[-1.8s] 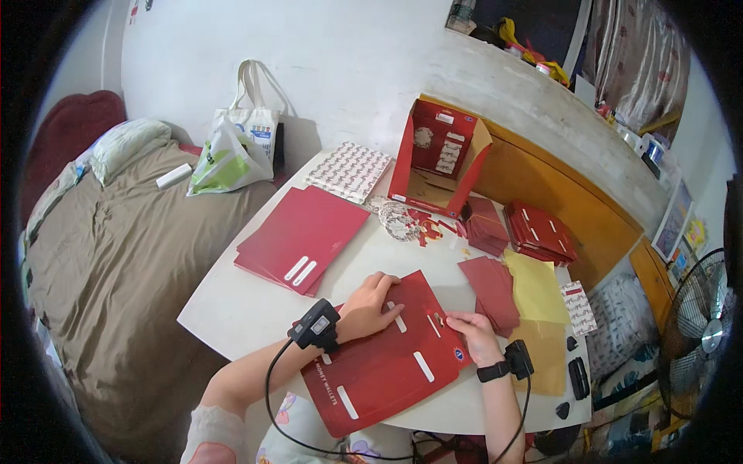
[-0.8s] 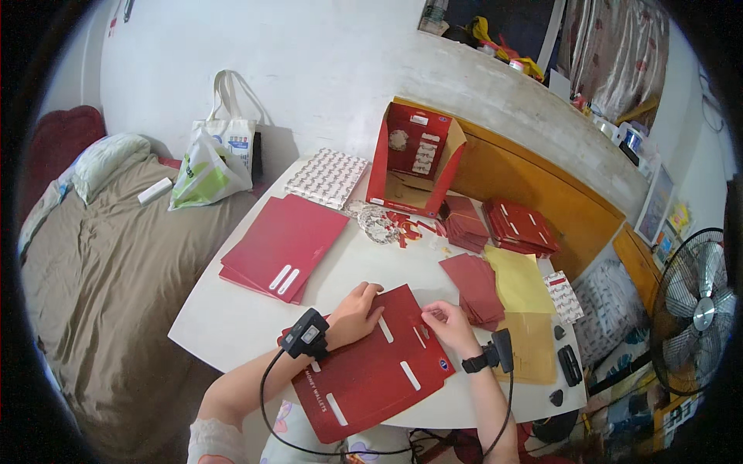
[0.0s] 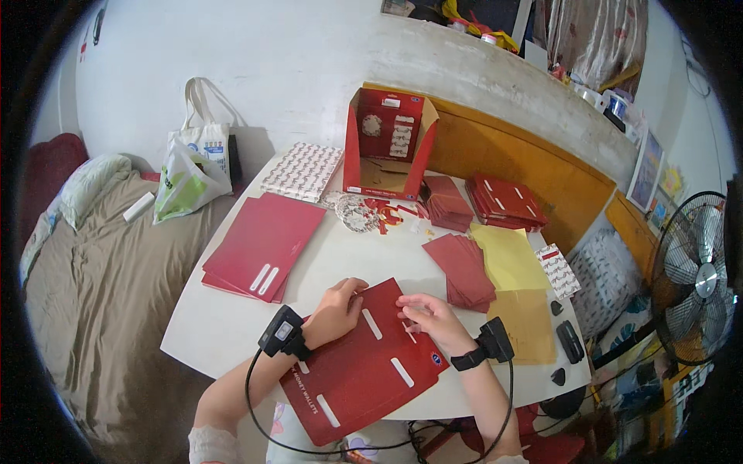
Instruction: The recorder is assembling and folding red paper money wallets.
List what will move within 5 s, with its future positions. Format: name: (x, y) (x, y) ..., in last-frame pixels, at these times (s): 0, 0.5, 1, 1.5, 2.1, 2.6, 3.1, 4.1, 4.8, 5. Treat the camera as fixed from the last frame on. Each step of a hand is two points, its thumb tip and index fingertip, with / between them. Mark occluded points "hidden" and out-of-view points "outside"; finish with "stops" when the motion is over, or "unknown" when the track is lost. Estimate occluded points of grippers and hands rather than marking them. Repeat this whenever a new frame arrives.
stack of red die-cut money wallet sheets: (361, 362) (365, 364) (355, 367) (359, 357) (368, 335) (364, 353) (371, 348) (375, 351) (375, 344) (378, 342)
left hand: (362, 297)/(365, 286) (362, 299)/(369, 286) (357, 299)/(377, 288) (359, 294)/(372, 285) (360, 310)/(353, 293) (363, 321)/(364, 307) (366, 320)/(367, 313) (368, 363)/(377, 317) (346, 356)/(352, 312) (356, 354)/(369, 314)
right hand: (405, 309)/(399, 298) (404, 309)/(398, 299) (393, 318)/(384, 309) (395, 318)/(388, 302) (416, 301)/(416, 290) (391, 328)/(391, 308) (394, 323)/(395, 319) (387, 350)/(383, 321) (409, 352)/(409, 313) (399, 345)/(406, 308)

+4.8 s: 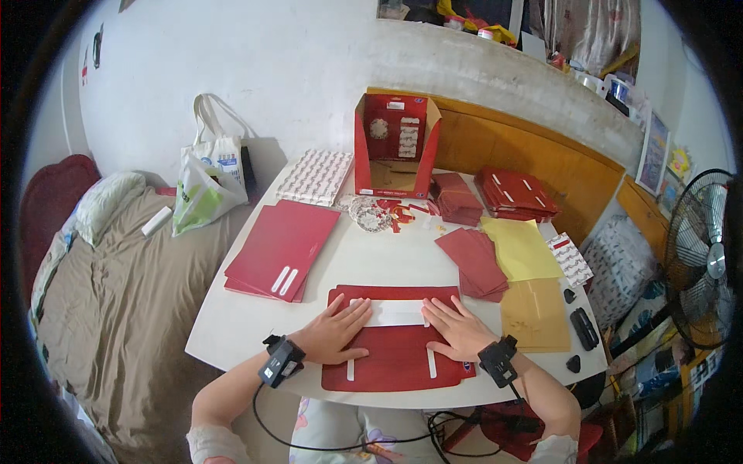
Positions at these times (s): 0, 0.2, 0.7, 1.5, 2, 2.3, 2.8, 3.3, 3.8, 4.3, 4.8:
stack of red die-cut money wallet sheets: (394, 338) (396, 336) (397, 328) (399, 324) (397, 326) (398, 326) (397, 327) (397, 328) (397, 325) stops
left hand: (366, 350)/(370, 308) (376, 348)/(386, 309) (382, 336)/(396, 313) (386, 323)/(381, 294) (387, 313)/(387, 299) (386, 312)/(387, 299) (381, 312)/(386, 304) (397, 331)/(383, 318) (391, 335)/(387, 312) (394, 333)/(396, 309) (394, 331)/(394, 307)
right hand: (426, 344)/(425, 306) (416, 338)/(422, 302) (404, 332)/(402, 306) (415, 307)/(413, 298) (415, 305)/(412, 300) (418, 309)/(412, 302) (417, 311)/(414, 308) (410, 328)/(414, 323) (407, 329)/(411, 317) (411, 326)/(401, 306) (409, 325)/(402, 306)

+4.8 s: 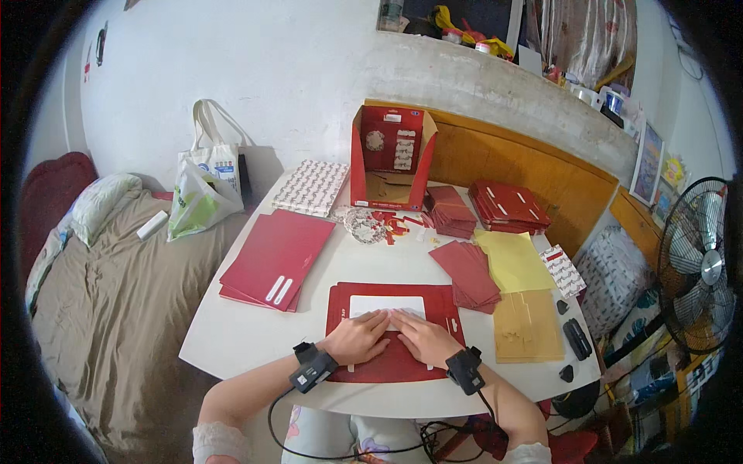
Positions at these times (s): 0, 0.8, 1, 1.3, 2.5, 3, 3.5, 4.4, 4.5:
left hand: (386, 342)/(387, 319) (381, 340)/(366, 324) (383, 339)/(368, 323) (383, 340)/(381, 323) (379, 342)/(373, 328) (378, 337)/(372, 316) (382, 338)/(386, 308) (383, 353)/(382, 334) (385, 353)/(384, 334)
right hand: (402, 337)/(395, 318) (408, 333)/(410, 319) (408, 333)/(411, 319) (402, 338)/(397, 323) (411, 334)/(410, 324) (410, 331)/(411, 314) (401, 332)/(400, 307) (403, 352)/(397, 329) (403, 352)/(396, 329)

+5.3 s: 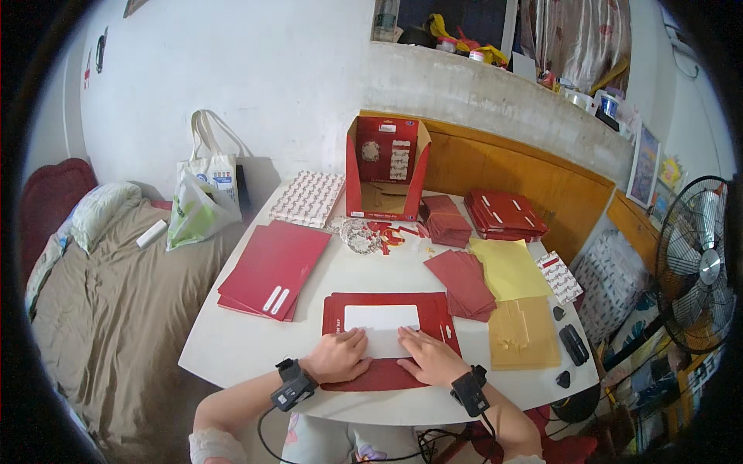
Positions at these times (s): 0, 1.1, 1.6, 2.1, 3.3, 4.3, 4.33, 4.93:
stack of red die-cut money wallet sheets: (385, 341) (387, 342) (386, 343) (385, 342) (387, 349) (358, 373) stops
left hand: (369, 360)/(363, 339) (362, 327)/(358, 293) (372, 337)/(363, 306) (380, 341)/(379, 308) (386, 343)/(374, 299) (387, 329)/(388, 314) (388, 329)/(389, 314) (392, 333)/(395, 317)
right hand: (400, 360)/(404, 340) (417, 322)/(416, 304) (404, 334)/(413, 305) (400, 335)/(406, 307) (445, 310)/(445, 301) (411, 332)/(401, 326) (411, 332)/(401, 325) (407, 340)/(393, 325)

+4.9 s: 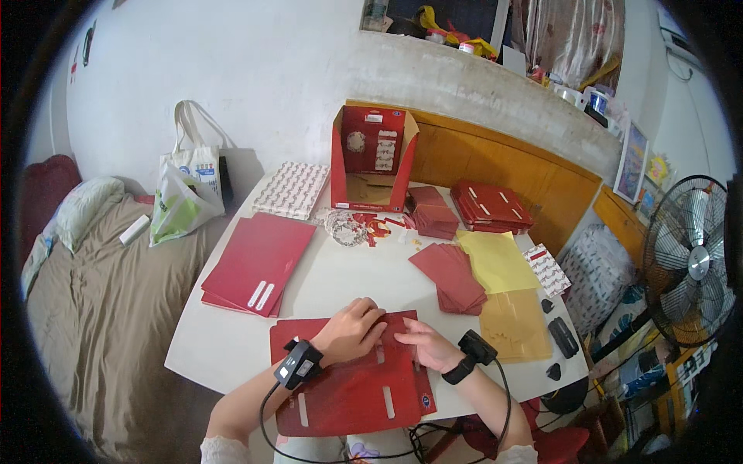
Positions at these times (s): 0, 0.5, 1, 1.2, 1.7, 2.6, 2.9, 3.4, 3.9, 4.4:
stack of red die-cut money wallet sheets: (348, 374) (371, 321) (371, 324) (368, 331) (367, 324) (369, 330) (370, 334) stops
left hand: (382, 328)/(385, 311) (372, 326)/(362, 276) (377, 370)/(389, 312) (363, 364)/(369, 334) (367, 356)/(363, 340) (358, 342)/(349, 332) (364, 335)/(349, 321) (361, 336)/(378, 314) (361, 338)/(368, 310) (357, 338)/(362, 304)
right hand: (397, 334)/(383, 320) (419, 314)/(416, 290) (418, 311)/(417, 291) (412, 314)/(406, 303) (409, 343)/(408, 327) (395, 343)/(396, 335) (390, 333)/(399, 308) (394, 336)/(386, 326) (402, 354)/(387, 336) (404, 342)/(399, 320)

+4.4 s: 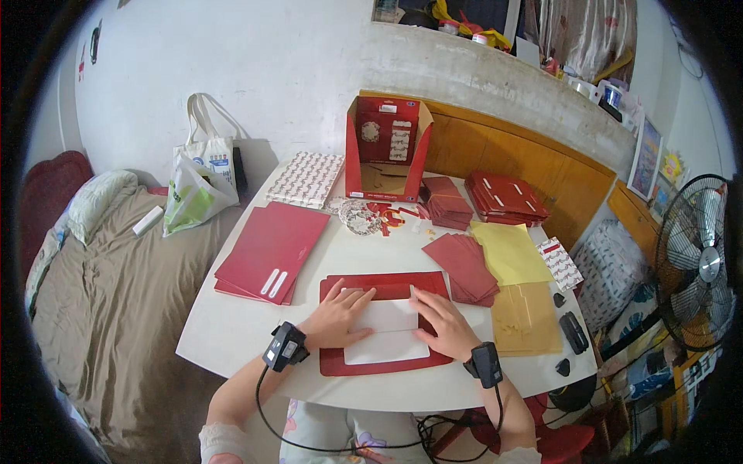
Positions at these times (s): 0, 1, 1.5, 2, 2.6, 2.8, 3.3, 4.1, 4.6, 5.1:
left hand: (367, 327)/(373, 292) (366, 342)/(365, 337) (370, 335)/(367, 330) (372, 328)/(364, 310) (365, 330)/(373, 316) (364, 337)/(376, 330) (343, 340)/(356, 330) (374, 334)/(375, 322) (374, 347)/(373, 338) (375, 350)/(369, 343)
right hand: (414, 331)/(409, 309) (410, 340)/(409, 337) (406, 333)/(409, 328) (401, 326)/(413, 310) (405, 335)/(396, 328) (404, 340)/(389, 328) (423, 336)/(408, 328) (401, 331)/(401, 327) (403, 347)/(402, 342) (402, 346)/(399, 340)

